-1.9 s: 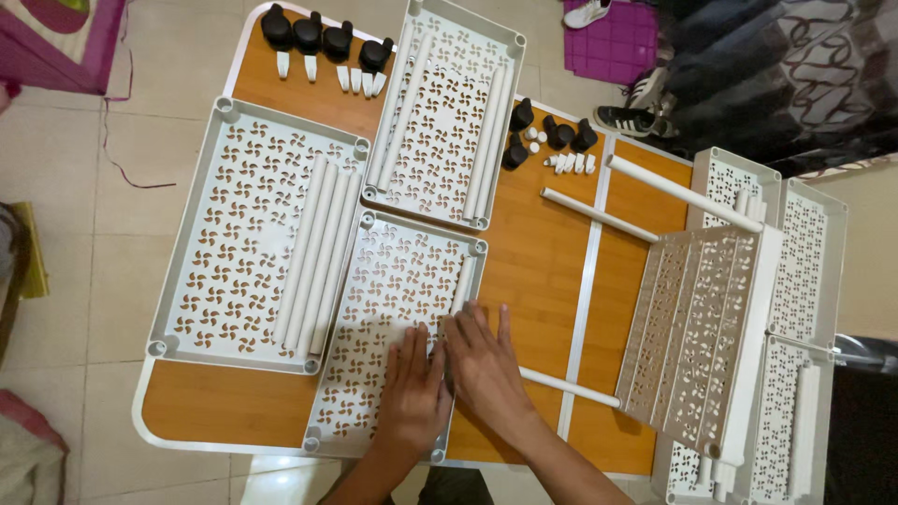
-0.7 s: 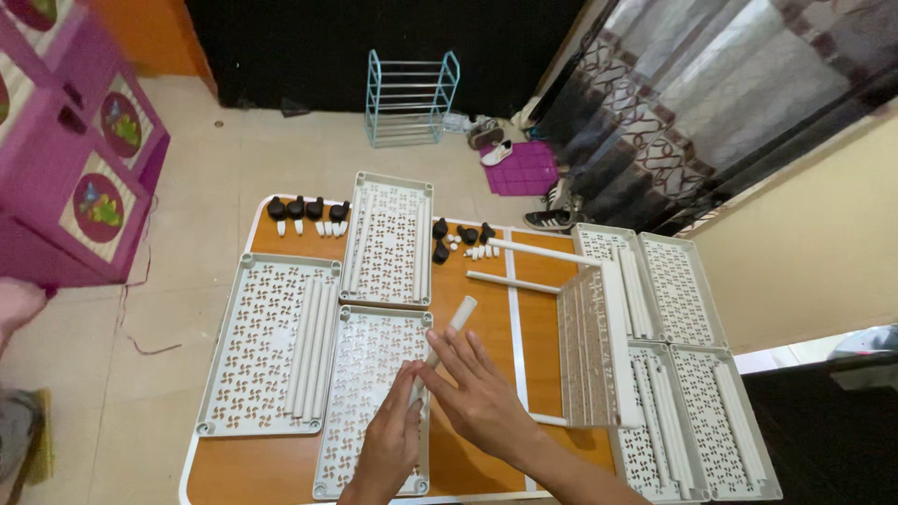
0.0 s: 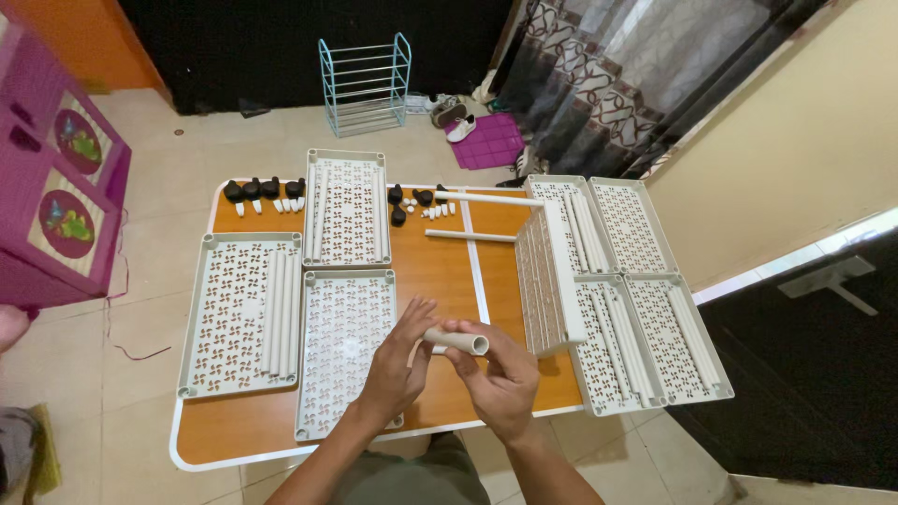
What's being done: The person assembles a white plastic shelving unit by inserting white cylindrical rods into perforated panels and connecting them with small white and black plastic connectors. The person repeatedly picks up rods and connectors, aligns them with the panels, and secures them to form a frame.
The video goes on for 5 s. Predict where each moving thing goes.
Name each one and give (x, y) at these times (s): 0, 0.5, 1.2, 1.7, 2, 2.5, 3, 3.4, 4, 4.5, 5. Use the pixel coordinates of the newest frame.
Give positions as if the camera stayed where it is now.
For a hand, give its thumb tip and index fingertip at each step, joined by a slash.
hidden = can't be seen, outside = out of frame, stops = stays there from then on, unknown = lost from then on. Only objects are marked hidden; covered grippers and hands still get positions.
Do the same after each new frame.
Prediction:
white cylindrical rod: (452, 341) (480, 372) (532, 358) (519, 357) (521, 355) (521, 354) (516, 348) (517, 348) (518, 352) (507, 359) (512, 352)
white perforated shelf with attached rods: (549, 281) (549, 281) (549, 281) (573, 280) stops
left hand: (430, 343)/(435, 319) (478, 375)/(470, 346) (553, 370)/(568, 345) (546, 367)/(563, 340) (546, 364)/(566, 340) (564, 361)/(571, 341) (557, 357)/(566, 344) (562, 353)/(565, 354) (579, 358)/(569, 351) (578, 347)/(561, 368) (580, 346)/(563, 361)
right hand: (453, 352)/(462, 326) (471, 377)/(483, 354) (596, 370)/(605, 344) (598, 361)/(597, 329) (598, 357)/(596, 329) (601, 358)/(597, 331) (598, 359)/(594, 333) (599, 359)/(593, 332) (596, 360)/(595, 332) (597, 362)/(591, 336) (590, 359)/(596, 332)

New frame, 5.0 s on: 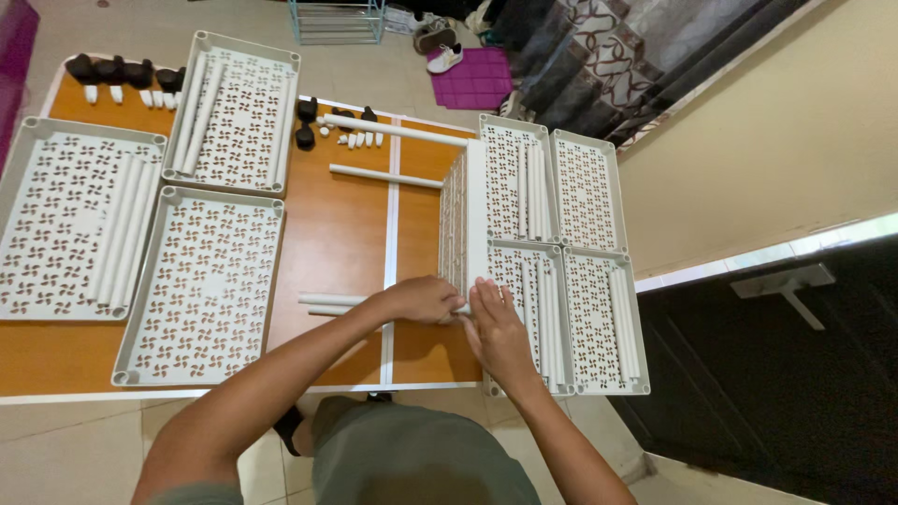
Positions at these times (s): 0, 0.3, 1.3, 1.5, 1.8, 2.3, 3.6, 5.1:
white perforated shelf tray: (205, 286) (205, 286) (205, 286) (205, 286) (205, 286) (220, 300) (200, 326) (271, 249)
left hand: (463, 303)/(445, 317) (465, 309)/(455, 310) (240, 357)/(235, 335) (174, 378)/(166, 356) (121, 404)/(115, 377) (129, 414)/(135, 381) outside/(100, 477) (229, 360)/(256, 329)
right hand: (465, 319)/(474, 289) (469, 315)/(475, 288) (293, 383)/(281, 357) (219, 402)/(204, 374) (167, 405)/(159, 377) (137, 413)/(131, 384) (185, 469)/(158, 456) (272, 363)/(260, 354)

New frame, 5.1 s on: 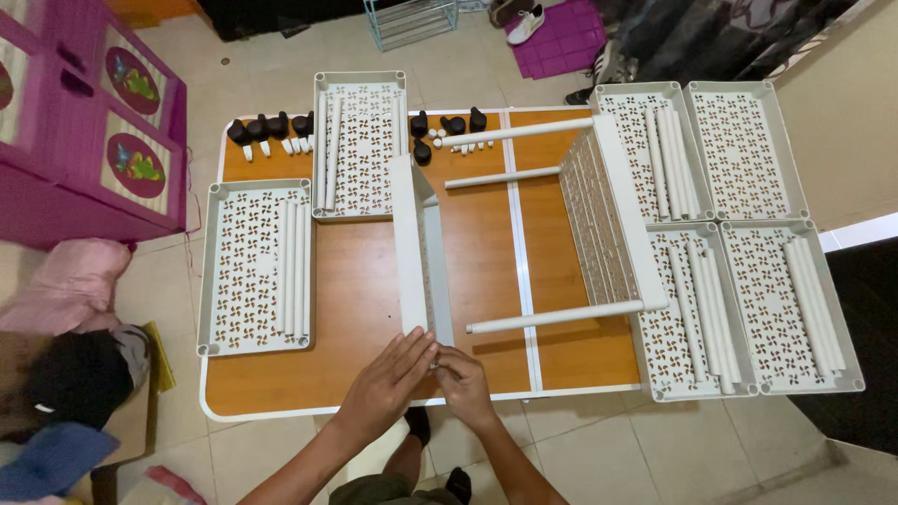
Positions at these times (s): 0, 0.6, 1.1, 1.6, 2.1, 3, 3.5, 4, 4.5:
white perforated shelf tray: (420, 260) (432, 241) stops
left hand: (413, 372)/(434, 344) (436, 353)/(454, 319) (434, 357)/(458, 313) (444, 347)/(457, 311) (443, 345)/(457, 311) (439, 346)/(457, 314) (429, 344)/(459, 320) (430, 343)/(455, 328) (428, 348)/(455, 329)
right hand: (438, 368)/(427, 361) (461, 375)/(467, 340) (498, 354)/(492, 323) (493, 343)/(486, 320) (502, 343)/(485, 318) (498, 334)/(487, 318) (491, 336)/(485, 316) (496, 337)/(482, 323) (496, 341)/(483, 327)

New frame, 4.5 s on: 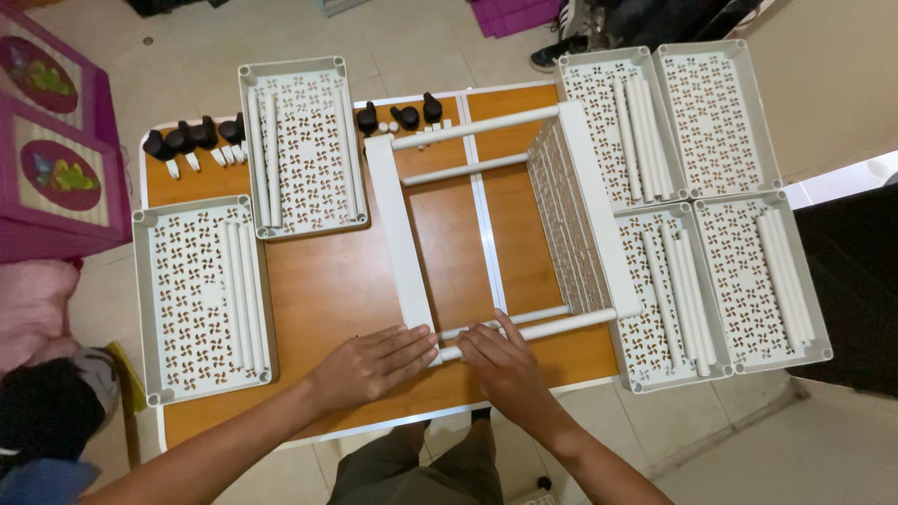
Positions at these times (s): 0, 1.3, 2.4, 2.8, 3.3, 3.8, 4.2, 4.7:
white cylindrical rod: (529, 334) (557, 328) hidden hidden hidden (542, 344) (508, 376) (468, 401)
white perforated shelf tray: (403, 250) (400, 264) (399, 246) (399, 238) (405, 243) (399, 254) (390, 303) (382, 349)
white perforated shelf with attached rods: (579, 217) (579, 217) (579, 217) (579, 217) (579, 217) (594, 216) (608, 228) (606, 279)
left hand: (405, 369)/(432, 347) (351, 204)/(380, 169) (364, 184)/(387, 169) (367, 180)/(388, 167) (365, 183)/(392, 168) (347, 207)/(393, 186) (385, 301)/(392, 262) (381, 411)/(411, 393)
right hand: (476, 352)/(461, 341) (441, 171)/(435, 158) (431, 164)/(433, 150) (444, 174)/(434, 154) (438, 172)/(437, 150) (465, 176)/(448, 152) (490, 264)/(460, 231) (495, 374)/(471, 353)

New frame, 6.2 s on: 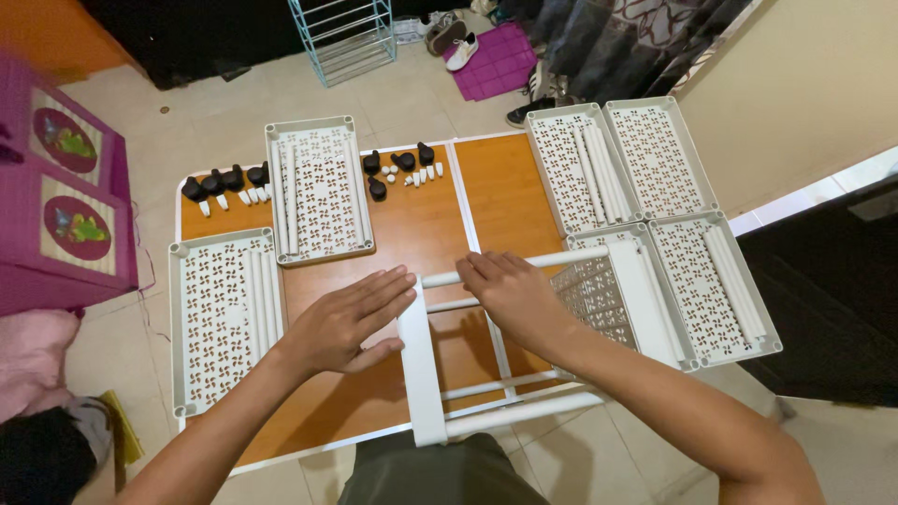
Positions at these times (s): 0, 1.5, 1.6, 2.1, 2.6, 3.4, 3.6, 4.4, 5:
white cylindrical rod: (498, 384) (497, 379) (497, 380) (493, 365) (487, 324) (479, 264) stops
white perforated shelf tray: (420, 361) (431, 369) (431, 369) (429, 360) (412, 319) (434, 330) (444, 335) (445, 348) (437, 346)
white perforated shelf with attached rods: (615, 316) (614, 310) (614, 312) (616, 304) (579, 263) (592, 291) (593, 292) (585, 306) (585, 306)
left hand: (400, 342)/(412, 290) (391, 312)/(422, 296) (392, 312)/(422, 294) (382, 304)/(423, 295) (375, 311)/(413, 296) (430, 438)/(458, 420) (446, 447)/(476, 432) (438, 422)/(465, 398) (409, 294)/(413, 258)
right hand: (473, 290)/(468, 268) (477, 297)/(471, 264) (477, 297)/(471, 264) (487, 289)/(471, 258) (483, 282)/(466, 251) (527, 409)/(513, 387) (530, 422)/(516, 400) (514, 406)/(510, 379) (457, 266)/(449, 239)

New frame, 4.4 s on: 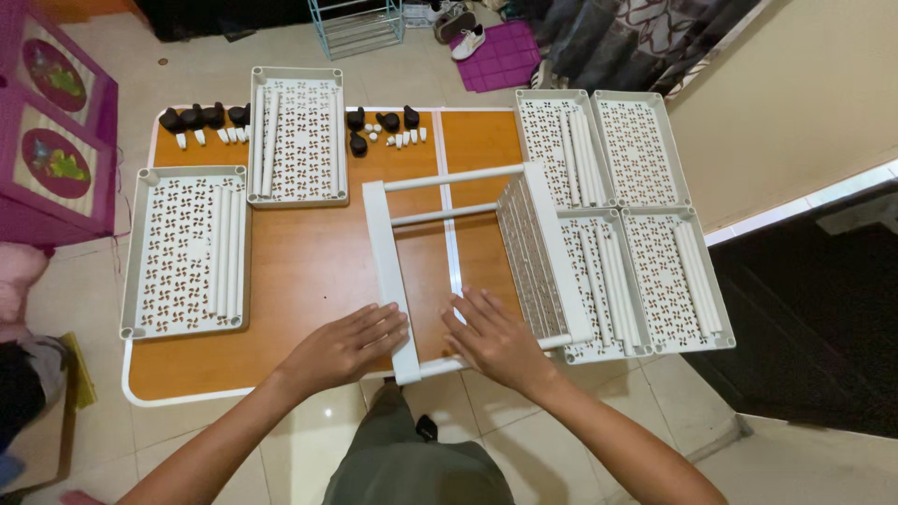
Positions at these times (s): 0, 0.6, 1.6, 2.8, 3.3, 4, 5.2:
white cylindrical rod: (445, 215) (445, 215) hidden (448, 108) (474, 142) (497, 175) (478, 123)
white perforated shelf tray: (390, 281) (383, 278) (383, 270) (371, 184) (379, 223) (389, 242) (395, 204)
white perforated shelf with attached rods: (542, 260) (542, 260) (530, 260) (546, 177) (561, 222) (569, 249) (560, 175)
left hand: (376, 351)/(404, 329) (362, 227)/(368, 192) (362, 234)/(376, 195) (342, 184)/(377, 162) (351, 288)/(388, 266) (359, 322)/(400, 310) (396, 289)/(423, 269)
right hand: (449, 339)/(447, 311) (414, 206)/(408, 178) (420, 204)/(406, 178) (433, 171)/(417, 134) (445, 272)/(433, 239) (442, 319)/(433, 293) (478, 259)/(456, 238)

